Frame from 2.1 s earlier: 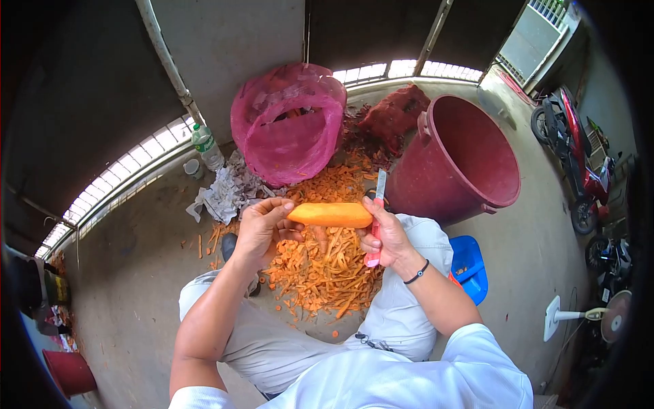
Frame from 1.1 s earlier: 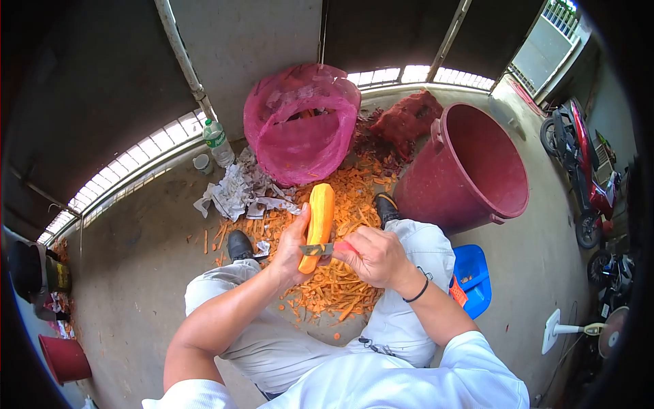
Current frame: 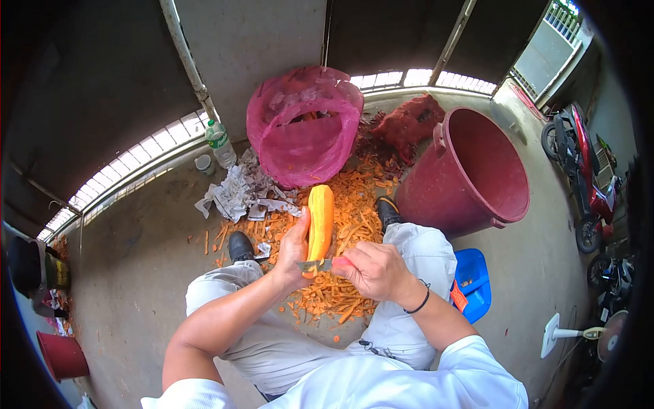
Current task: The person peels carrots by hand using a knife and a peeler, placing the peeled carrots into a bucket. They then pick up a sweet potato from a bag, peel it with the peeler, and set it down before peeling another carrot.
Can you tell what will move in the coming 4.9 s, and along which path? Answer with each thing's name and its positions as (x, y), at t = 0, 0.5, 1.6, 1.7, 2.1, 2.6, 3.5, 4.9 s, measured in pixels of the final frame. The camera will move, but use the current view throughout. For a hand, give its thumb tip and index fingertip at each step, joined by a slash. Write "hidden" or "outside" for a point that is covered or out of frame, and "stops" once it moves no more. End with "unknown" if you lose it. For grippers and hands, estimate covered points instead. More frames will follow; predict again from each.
large peeled carrot: (320, 229) (325, 234) (335, 231) (332, 231) (333, 232) (338, 259) (348, 244) (342, 223)
pink-handled knife: (335, 264) (386, 208) (384, 213) (374, 229) (361, 242) (392, 213) (371, 223) (377, 218)
left hand: (300, 207)/(328, 215) (306, 211)/(335, 222) (347, 251)/(341, 216) (344, 248)/(339, 217) (342, 248)/(343, 231) (349, 278)/(342, 262) (355, 269)/(346, 235) (342, 240)/(339, 215)
right hand: (336, 271)/(351, 263) (373, 218)/(385, 219) (381, 217)/(381, 200) (375, 231)/(375, 219) (360, 252)/(374, 243) (391, 218)/(397, 219) (356, 253)/(352, 223) (379, 226)/(385, 222)

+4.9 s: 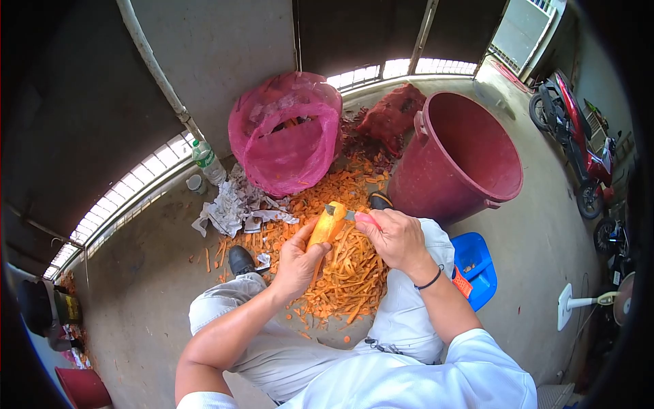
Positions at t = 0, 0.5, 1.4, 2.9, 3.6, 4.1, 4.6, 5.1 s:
large peeled carrot: (326, 227) (318, 233) (328, 224) (328, 225) (345, 231) (347, 214) (325, 215) (324, 227)
pink-handled knife: (360, 218) (390, 180) (354, 226) (354, 224) (391, 193) (403, 204) (372, 214) (367, 184)
left hand: (327, 244)/(323, 219) (336, 261)/(332, 227) (333, 257)/(327, 220) (336, 261)/(326, 222) (321, 263)/(322, 215) (300, 250)/(288, 206) (325, 199)/(333, 199) (315, 214)/(329, 214)
right hand: (361, 225)/(369, 220) (379, 191)/(399, 185) (352, 237)/(358, 215) (356, 232)/(373, 232) (363, 204)/(360, 202) (389, 194)/(379, 198) (365, 208)/(356, 217) (371, 189)/(370, 184)

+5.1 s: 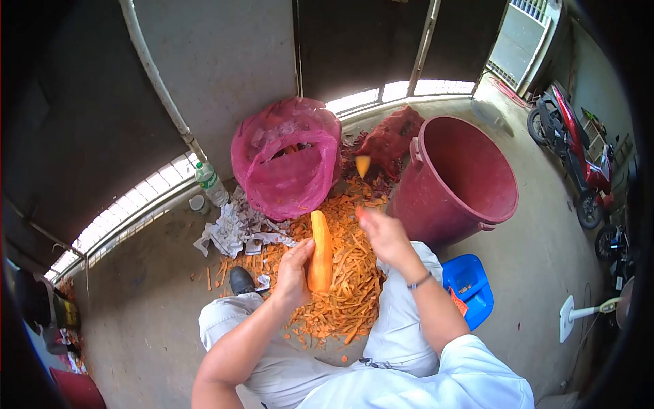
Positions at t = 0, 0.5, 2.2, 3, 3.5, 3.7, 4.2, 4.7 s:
large peeled carrot: (321, 253) (323, 243) (317, 242) (451, 190) (468, 203) (468, 203) hidden hidden
pink-handled knife: (361, 214) (349, 231) (411, 218) (499, 196) (487, 266) (475, 279) (468, 278) (468, 278)
orange peeler: (457, 302) (457, 302) (457, 302) (457, 302) (457, 302) (457, 302) (459, 290) (346, 212)
left hand: (311, 242)/(324, 242) (311, 244)/(314, 230) (301, 240)/(303, 223) (341, 252)/(345, 250) (332, 255)/(335, 259) (334, 257)/(336, 257) (330, 255)/(326, 256) (301, 198)/(294, 193)
right hand: (364, 219)/(364, 213) (330, 246)/(332, 238) (396, 226)/(392, 222) (482, 189)/(480, 192) (484, 270)/(489, 268) (475, 287)/(481, 282) (460, 298)/(465, 288) (356, 217)/(354, 205)

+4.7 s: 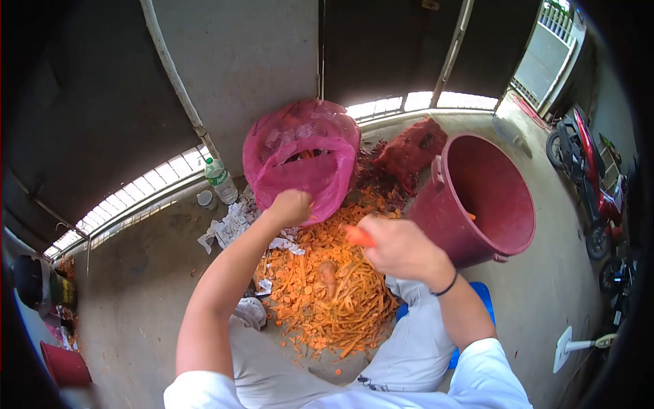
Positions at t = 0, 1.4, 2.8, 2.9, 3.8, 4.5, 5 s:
orange peeler: (359, 236) (367, 222) (340, 261) (341, 260) (337, 268) (349, 258) (354, 244)
small carrot: hidden (308, 162) (318, 260) (319, 259) (316, 264) (319, 271) (318, 277)
left hand: (311, 211)/(305, 205) (313, 173)/(306, 159) (320, 238)/(327, 247) (321, 239)/(328, 246) (310, 247)/(322, 253) (316, 250)/(327, 260) (316, 255)/(326, 254)
right hand: (370, 247)/(369, 234) (386, 222)/(389, 212) (343, 281)/(333, 254) (344, 275)/(341, 252) (336, 282)/(339, 262) (351, 273)/(355, 252) (356, 257)/(362, 244)

